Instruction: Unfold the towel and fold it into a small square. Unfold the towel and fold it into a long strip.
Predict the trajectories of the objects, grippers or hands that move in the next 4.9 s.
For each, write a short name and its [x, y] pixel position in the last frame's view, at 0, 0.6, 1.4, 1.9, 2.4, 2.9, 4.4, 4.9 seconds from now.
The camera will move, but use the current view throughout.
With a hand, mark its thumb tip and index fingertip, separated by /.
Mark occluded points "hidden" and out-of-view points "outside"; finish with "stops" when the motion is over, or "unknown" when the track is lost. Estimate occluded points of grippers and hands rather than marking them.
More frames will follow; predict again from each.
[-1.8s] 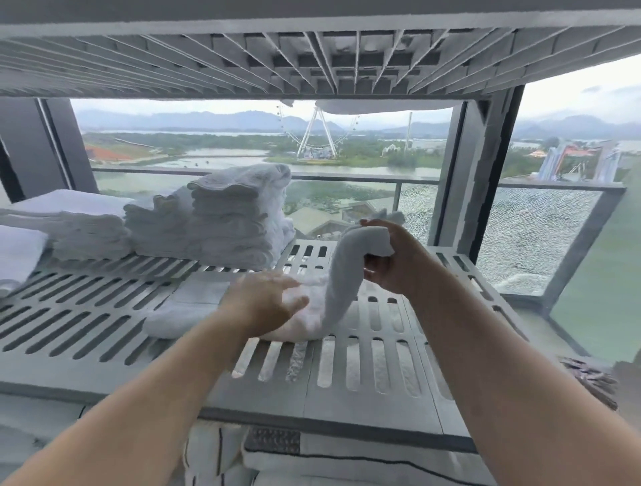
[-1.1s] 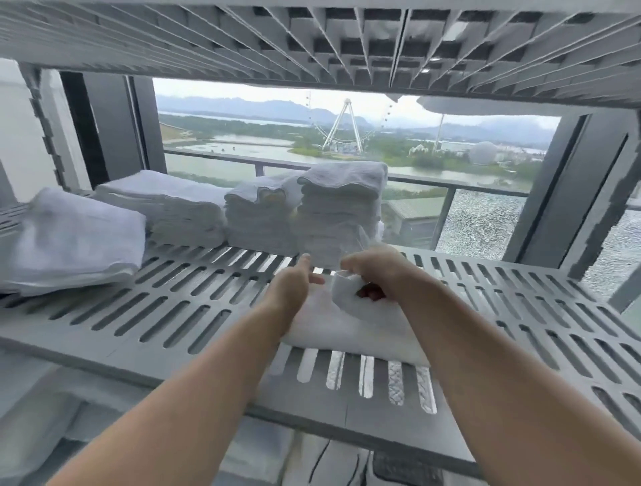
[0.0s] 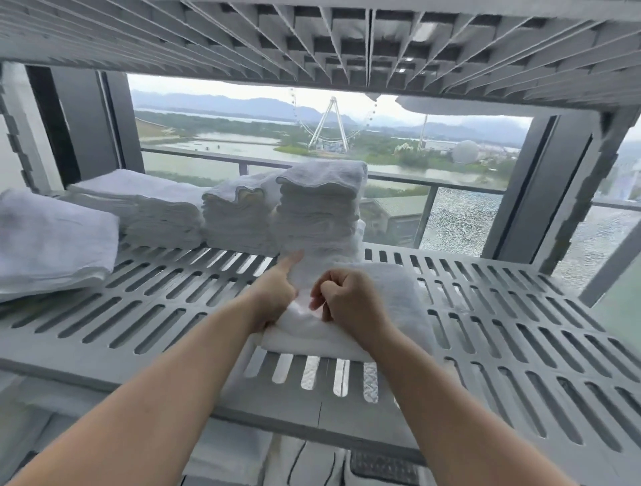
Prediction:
white towel: [351, 311] [359, 329] [365, 339] [272, 277] [162, 194] [166, 158] [172, 181] [172, 181]
white towel: [52, 243] [52, 243] [52, 243] [52, 243] [52, 243] [52, 243] [91, 289] [249, 316]
left hand: [285, 293]/[302, 253] [328, 300]/[321, 304] [347, 329]/[333, 298] [234, 281]/[231, 245] [110, 198]/[118, 159] [122, 161]/[131, 143] [119, 219]/[113, 228] [240, 218]/[254, 242]
right hand: [327, 293]/[312, 300] [366, 306]/[368, 319] [401, 315]/[410, 319] [302, 271]/[310, 248] [191, 189]/[216, 176] [172, 150]/[194, 146] [146, 241]/[141, 247] unknown

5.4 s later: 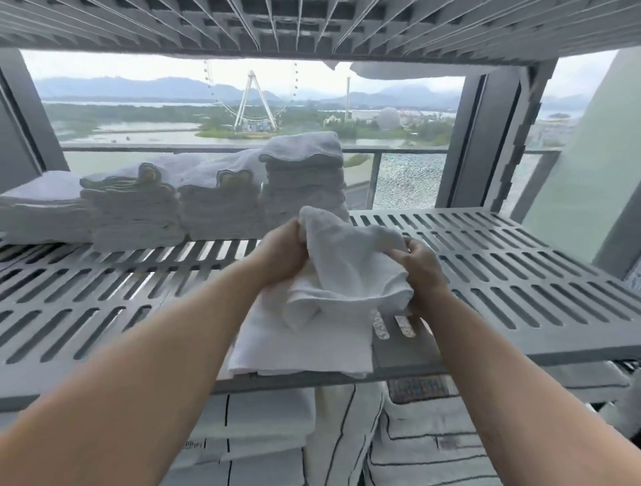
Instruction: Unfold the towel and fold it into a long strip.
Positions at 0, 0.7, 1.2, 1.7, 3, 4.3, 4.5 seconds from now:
white towel: [325, 296] [277, 275] [325, 262] [399, 282] [382, 295] [370, 288] [382, 290]
left hand: [311, 241]/[308, 241] [296, 235]/[305, 244] [304, 185]/[344, 212] [374, 275]/[380, 251] [299, 253]/[297, 255] [392, 253]/[381, 266] [402, 262]/[384, 270]
right hand: [384, 255]/[385, 248] [315, 255]/[331, 263] unknown

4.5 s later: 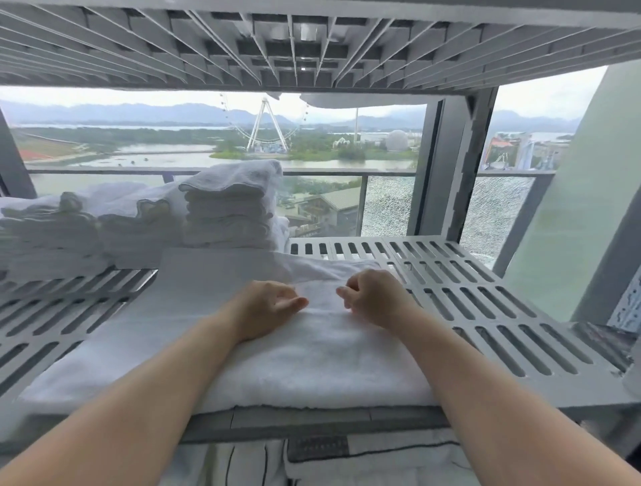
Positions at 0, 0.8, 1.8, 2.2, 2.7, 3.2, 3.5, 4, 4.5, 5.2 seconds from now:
white towel: [255, 336] [256, 341] [269, 331] [278, 338] [263, 347] [276, 369] [266, 375] [260, 378] [259, 376] [267, 385]
left hand: [304, 300]/[296, 306] [329, 359]/[316, 306] [241, 261]/[235, 257] [241, 246]/[225, 255] [220, 280]/[193, 303] [206, 383]/[176, 388] [183, 386]/[180, 383] [246, 366]/[215, 384] [333, 406]/[331, 363] [370, 402]/[373, 374]
right hand: [342, 288]/[354, 307] [337, 295]/[343, 294] [331, 269]/[328, 267] [339, 254]/[340, 255] [357, 284]/[358, 282] [371, 369]/[364, 365] [379, 371]/[367, 361] [366, 413]/[370, 391] [392, 412]/[384, 387] [431, 369]/[422, 382]

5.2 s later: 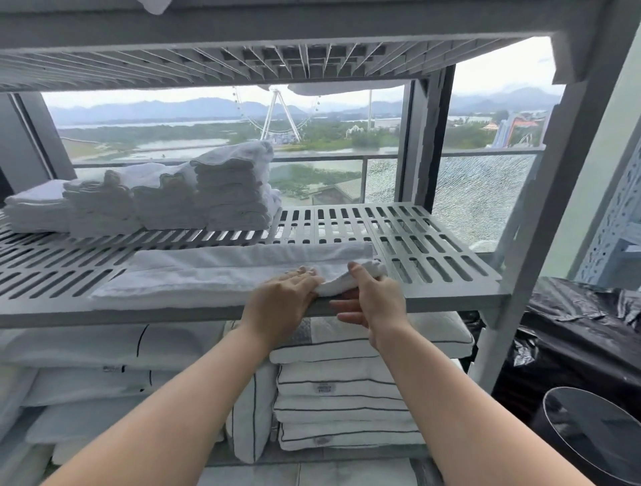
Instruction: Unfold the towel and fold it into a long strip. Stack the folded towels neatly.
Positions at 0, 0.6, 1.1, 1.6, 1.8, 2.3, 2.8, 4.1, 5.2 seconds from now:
white towel: [245, 275] [237, 272] [162, 260] [165, 270] [171, 269] [165, 273] [179, 274] [99, 259] outside
left hand: [313, 290]/[319, 276] [260, 303]/[250, 277] [142, 251]/[154, 255] [99, 244]/[128, 254] [113, 247]/[131, 252] [133, 271]/[134, 247] [134, 269]/[146, 272] [70, 259]/[65, 230] outside
right hand: [349, 264]/[348, 277] [331, 257]/[352, 253] [175, 224]/[169, 204] [139, 286]/[132, 272] [138, 278]/[136, 257] [183, 247]/[196, 249] [221, 250]/[227, 244] [123, 249]/[138, 208] [7, 183]/[21, 153]

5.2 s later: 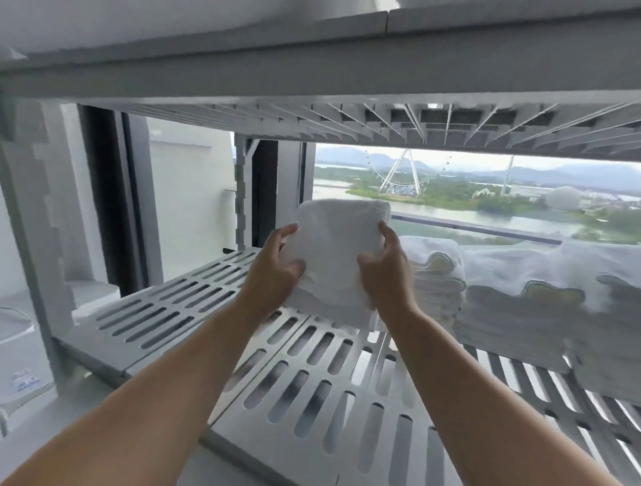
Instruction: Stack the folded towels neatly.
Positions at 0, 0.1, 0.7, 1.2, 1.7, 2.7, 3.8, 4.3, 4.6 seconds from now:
white towel: [335, 259] [333, 254] [342, 249] [345, 243] [339, 245] [343, 239] [337, 244] stops
left hand: [302, 263]/[299, 225] [301, 252]/[297, 216] [320, 253]/[318, 237] [312, 240]/[325, 222] [305, 246]/[309, 237] [311, 237]/[316, 225] [305, 272]/[309, 244] [316, 253]/[310, 228] [313, 246]/[313, 229]
right hand: [364, 260]/[381, 223] [362, 253]/[379, 217] [360, 257]/[370, 242] [350, 296]/[353, 246] [352, 271]/[349, 243] [372, 272]/[362, 254] [362, 282]/[360, 252] [345, 255]/[342, 277] [351, 252]/[338, 273]

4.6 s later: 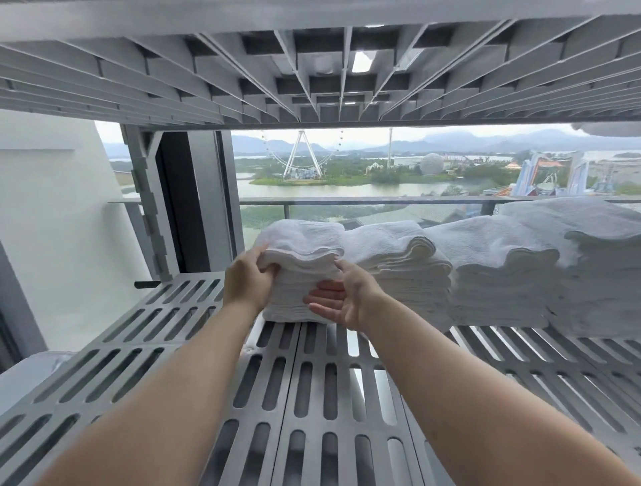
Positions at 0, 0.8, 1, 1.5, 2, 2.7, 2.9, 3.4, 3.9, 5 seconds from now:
left hand: [277, 261]/[270, 239] [289, 281]/[265, 252] [290, 281]/[264, 249] [272, 277]/[273, 257] [274, 273]/[274, 265] [344, 289]/[347, 260] [376, 300]/[376, 275] [395, 288]/[363, 252] [400, 329]/[373, 258] [362, 315]/[370, 324]
right hand: [329, 259]/[316, 287] [330, 264]/[325, 266] [314, 263]/[313, 290] [290, 290]/[303, 253] [299, 261]/[303, 254] [370, 264]/[373, 259] [393, 246]/[392, 250] [439, 261]/[426, 266] [395, 242]/[393, 239] [395, 299]/[388, 255]

